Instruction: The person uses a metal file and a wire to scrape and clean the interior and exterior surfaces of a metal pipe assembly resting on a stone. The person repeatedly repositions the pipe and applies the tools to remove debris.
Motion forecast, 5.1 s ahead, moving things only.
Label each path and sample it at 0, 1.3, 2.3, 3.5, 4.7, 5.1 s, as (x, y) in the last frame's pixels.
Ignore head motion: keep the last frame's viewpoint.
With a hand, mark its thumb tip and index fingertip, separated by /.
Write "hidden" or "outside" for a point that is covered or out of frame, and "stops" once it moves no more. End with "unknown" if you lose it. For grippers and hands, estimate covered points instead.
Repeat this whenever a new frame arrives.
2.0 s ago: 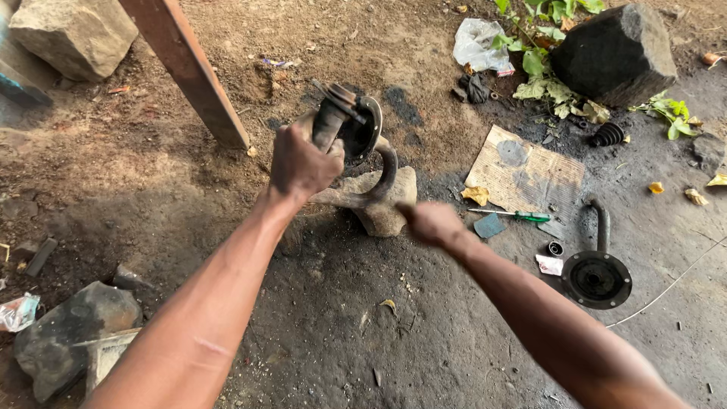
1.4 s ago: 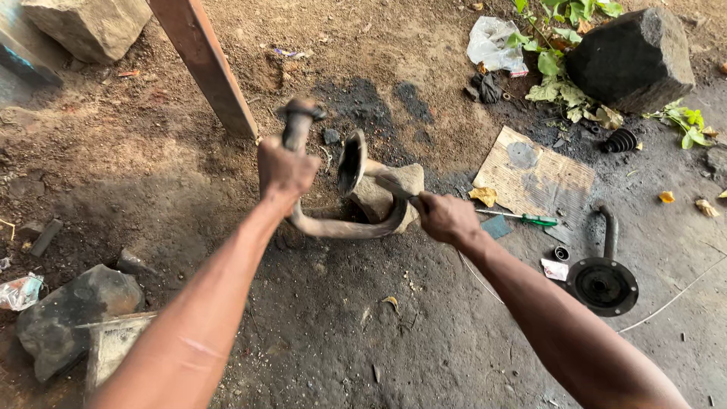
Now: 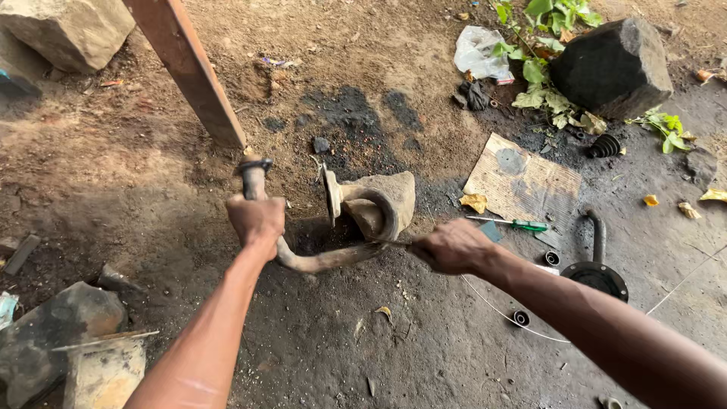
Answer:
bent metal pipe with round flange: (335, 233) (328, 234) (324, 224) (326, 223) (334, 249) (333, 226)
flat metal file: (398, 242) (420, 204) (366, 208) (368, 218) hidden (357, 231)
left hand: (274, 203)/(264, 204) (265, 207)/(262, 204) (260, 216)/(261, 226) (338, 221)/(298, 241) (321, 258)/(316, 256) (306, 236)/(300, 237)
right hand: (410, 250)/(433, 256) (439, 222)/(443, 241) (384, 226)/(387, 237) (370, 218)/(365, 226) (376, 256)/(368, 251) (364, 228)/(368, 239)

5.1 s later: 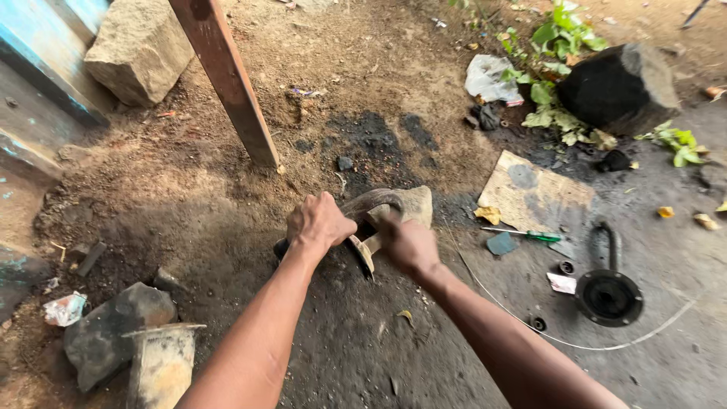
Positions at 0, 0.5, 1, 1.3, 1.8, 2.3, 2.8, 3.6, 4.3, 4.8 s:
bent metal pipe with round flange: (356, 218) (351, 203) (348, 200) (355, 212) (312, 235) (315, 212) (311, 217) (314, 240) (309, 240) (307, 241)
flat metal file: (376, 223) (352, 195) (385, 182) (425, 197) (346, 270) (357, 256) (337, 262) (347, 265) (339, 265) (353, 267)
left hand: (332, 227)/(327, 227) (334, 207)/(323, 209) (326, 196)/(321, 193) (310, 195)/(311, 197) (305, 226)/(300, 215) (297, 262)/(305, 221) (285, 270)/(309, 254) (287, 268)/(300, 239) (289, 279)/(283, 248) (290, 258)/(291, 247)
right hand: (382, 219)/(386, 230) (364, 213)/(364, 228) (385, 203)/(380, 212) (440, 206)/(441, 210) (365, 274)/(373, 281) (376, 256)/(376, 260) (368, 260)/(363, 259) (352, 274)/(343, 273) (353, 270)/(357, 265) (357, 266)/(357, 263)

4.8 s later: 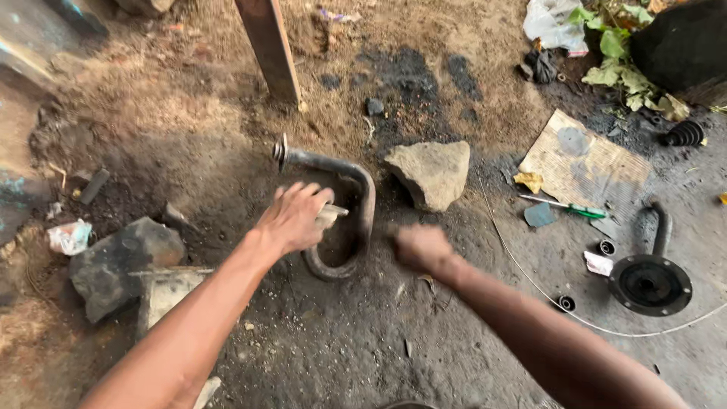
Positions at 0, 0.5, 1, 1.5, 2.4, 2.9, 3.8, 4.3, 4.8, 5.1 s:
bent metal pipe with round flange: (341, 204) (357, 193) (364, 166) (359, 160) (353, 155) (350, 159) (351, 169) (366, 186) (402, 216) (402, 215)
flat metal file: (384, 236) (381, 243) (377, 251) (384, 231) (370, 224) (366, 226) (359, 230) (472, 186) (509, 179) (497, 222)
left hand: (320, 221)/(322, 208) (336, 204)/(360, 193) (373, 199)/(365, 204) (376, 205)/(379, 204) (354, 187)/(357, 194) (348, 185)/(352, 190) (345, 191)/(352, 189) (348, 167)/(346, 163) (387, 193)/(385, 188) (381, 188)/(388, 181)
right hand: (389, 236)/(388, 232) (407, 233)/(409, 243) (380, 248)/(383, 256) (378, 232)/(382, 242) (369, 235)/(365, 241) (379, 222)/(375, 224) (361, 245)/(364, 256) (482, 212)/(475, 218) (521, 206)/(514, 215) (490, 237)/(488, 251)

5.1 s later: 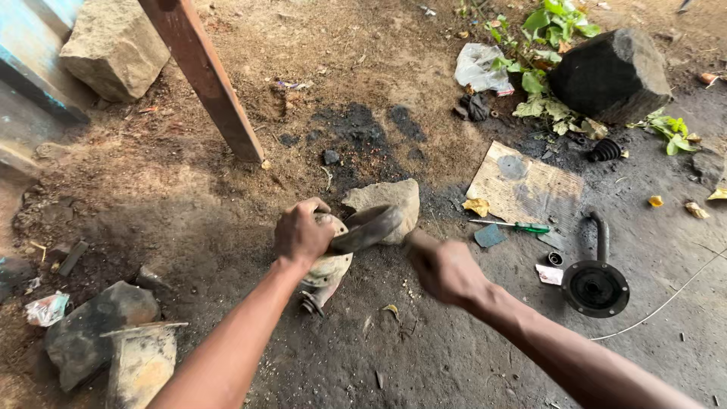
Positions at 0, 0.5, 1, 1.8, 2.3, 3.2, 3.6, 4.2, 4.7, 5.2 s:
bent metal pipe with round flange: (341, 244) (341, 244) (345, 241) (326, 241) (315, 257) (329, 272) (330, 259) (327, 254) stops
flat metal file: (413, 239) (434, 207) (434, 218) (434, 234) (427, 227) (385, 274) (400, 263) (375, 262) (375, 269) (369, 261)
left hand: (318, 223)/(325, 215) (322, 220)/(325, 211) (329, 221)/(331, 213) (319, 211)/(311, 215) (298, 255)/(299, 255) (342, 255)/(330, 266) (337, 231)/(335, 241) (337, 235)/(329, 233) (333, 234)/(324, 237) (333, 235)/(322, 227)
right hand: (408, 252)/(412, 264) (437, 210)/(436, 226) (431, 216)/(431, 235) (441, 243)/(439, 258) (445, 245)/(436, 258) (407, 271)/(395, 254) (410, 267)/(403, 247) (374, 268)/(371, 258) (374, 275)/(365, 266) (375, 271)/(365, 256)

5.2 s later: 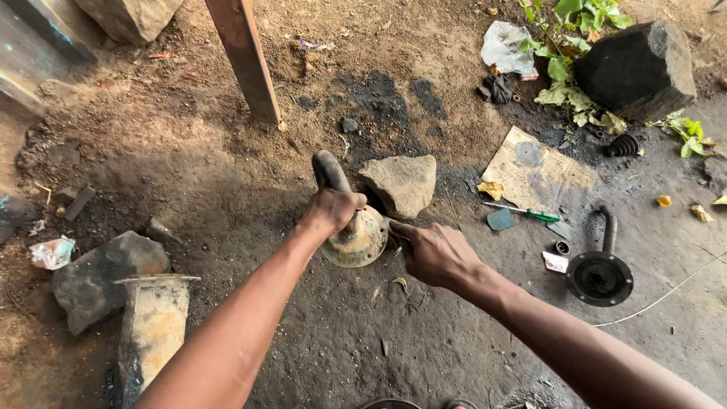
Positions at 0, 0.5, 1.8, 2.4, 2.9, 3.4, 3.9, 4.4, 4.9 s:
bent metal pipe with round flange: (352, 223) (349, 222) (349, 211) (350, 213) (352, 206) stops
flat metal file: (398, 233) (397, 235) (377, 211) (402, 225) (400, 236) (399, 221) (403, 225) (397, 224) (395, 229)
left hand: (364, 203)/(353, 194) (359, 207)/(351, 202) (364, 188)/(356, 184) (362, 190)/(355, 188) (363, 184)/(354, 179) (358, 180)/(361, 182) (364, 181)/(353, 182) (362, 186)/(351, 185) (360, 187)/(350, 188)
right hand: (404, 242)/(393, 228) (404, 237)/(391, 226) (384, 226)/(373, 209) (398, 230)/(391, 221) (403, 241)/(396, 229) (412, 231)/(399, 221) (414, 229)/(402, 215) (410, 235)/(397, 226) (411, 247)/(401, 244)

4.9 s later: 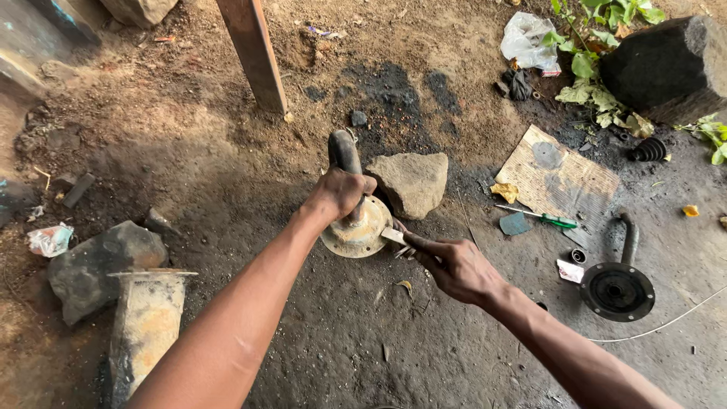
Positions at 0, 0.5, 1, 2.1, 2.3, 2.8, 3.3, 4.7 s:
bent metal pipe with round flange: (354, 212) (355, 213) (355, 215) (357, 216) (358, 219) (370, 218) (375, 213) (372, 210)
flat metal file: (402, 240) (395, 254) (394, 250) (399, 221) (387, 209) (427, 237) (434, 251) (384, 254)
left hand: (366, 192)/(356, 194) (367, 193)/(355, 193) (362, 196)/(352, 194) (370, 191)/(360, 195) (368, 193)/(360, 195) (381, 184)/(376, 199) (387, 176)/(379, 199) (379, 179)/(381, 193)
right hand: (419, 260)/(409, 255) (417, 271)/(400, 251) (416, 259)/(399, 248) (410, 237)/(401, 216) (400, 223)/(385, 207) (440, 249)/(426, 235) (438, 265)/(418, 254) (397, 260)/(379, 249)

